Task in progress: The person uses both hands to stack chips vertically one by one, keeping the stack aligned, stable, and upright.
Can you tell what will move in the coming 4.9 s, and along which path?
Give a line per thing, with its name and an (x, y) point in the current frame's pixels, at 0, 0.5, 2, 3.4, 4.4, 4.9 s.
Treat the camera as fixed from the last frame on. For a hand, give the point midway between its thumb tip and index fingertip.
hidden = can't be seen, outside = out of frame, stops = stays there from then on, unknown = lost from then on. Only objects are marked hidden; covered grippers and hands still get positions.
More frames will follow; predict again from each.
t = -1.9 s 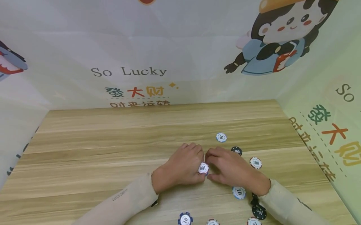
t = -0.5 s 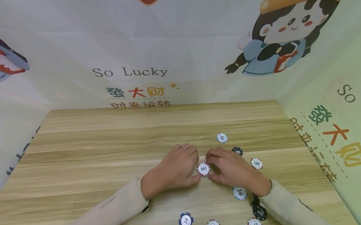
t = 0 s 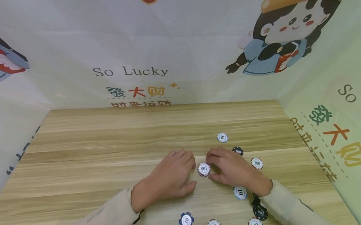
dark blue poker chip: (187, 219) (187, 219) (187, 221) (189, 216) (193, 190) (195, 178)
left hand: (190, 170) (187, 178) (185, 211) (185, 206) (188, 184) (190, 173)

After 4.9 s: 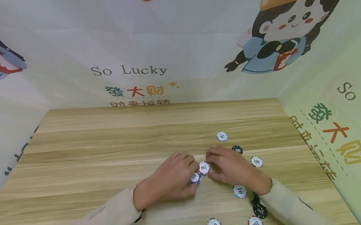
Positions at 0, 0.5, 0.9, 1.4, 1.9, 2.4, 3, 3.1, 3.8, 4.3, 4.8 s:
dark blue poker chip: (195, 178) (197, 171) (198, 169) (201, 167) stops
left hand: (190, 172) (192, 167) (193, 164) (197, 163) (198, 163) (200, 163) (200, 163) (200, 163) (200, 163) (195, 163) (192, 164)

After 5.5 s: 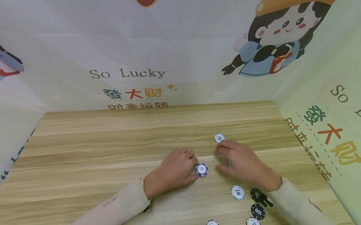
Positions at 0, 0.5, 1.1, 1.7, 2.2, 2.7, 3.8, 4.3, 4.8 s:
white and light blue 10 chip: (219, 138) (219, 138) (220, 138) (221, 140) (222, 143) (224, 147) (218, 157) (215, 160) (210, 163)
right hand: (209, 157) (214, 145) (213, 137) (214, 139) (216, 142) (216, 146) (211, 155) (208, 157) (204, 160)

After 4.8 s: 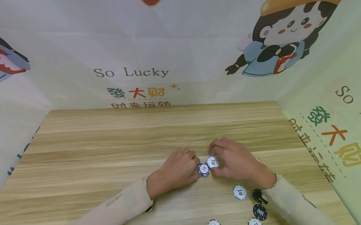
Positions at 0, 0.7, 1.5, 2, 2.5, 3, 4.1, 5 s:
white and light blue 10 chip: (213, 162) (207, 167) (204, 168) stops
right hand: (206, 160) (200, 164) (198, 164) (198, 164) (200, 164) (208, 160) (229, 151) (228, 149)

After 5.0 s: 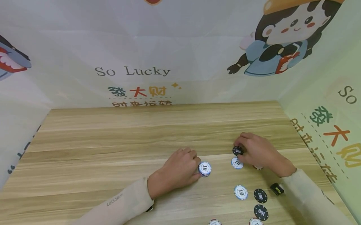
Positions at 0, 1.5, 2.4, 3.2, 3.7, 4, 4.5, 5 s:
black 100 chip: (238, 151) (232, 153) (222, 161) (211, 164) (207, 166) stops
right hand: (229, 149) (224, 152) (214, 157) (204, 161) (200, 163) stops

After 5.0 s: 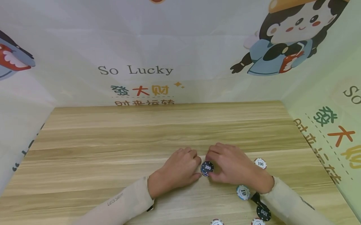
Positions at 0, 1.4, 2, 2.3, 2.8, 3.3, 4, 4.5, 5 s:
white and red 100 chip: (260, 164) (260, 164) (260, 164) (260, 164) (260, 164) (255, 163) (241, 162) (231, 163) (224, 164)
right hand: (202, 163) (239, 162) (249, 162) (249, 161) (250, 163) (244, 161) (231, 160) (222, 161) (216, 160)

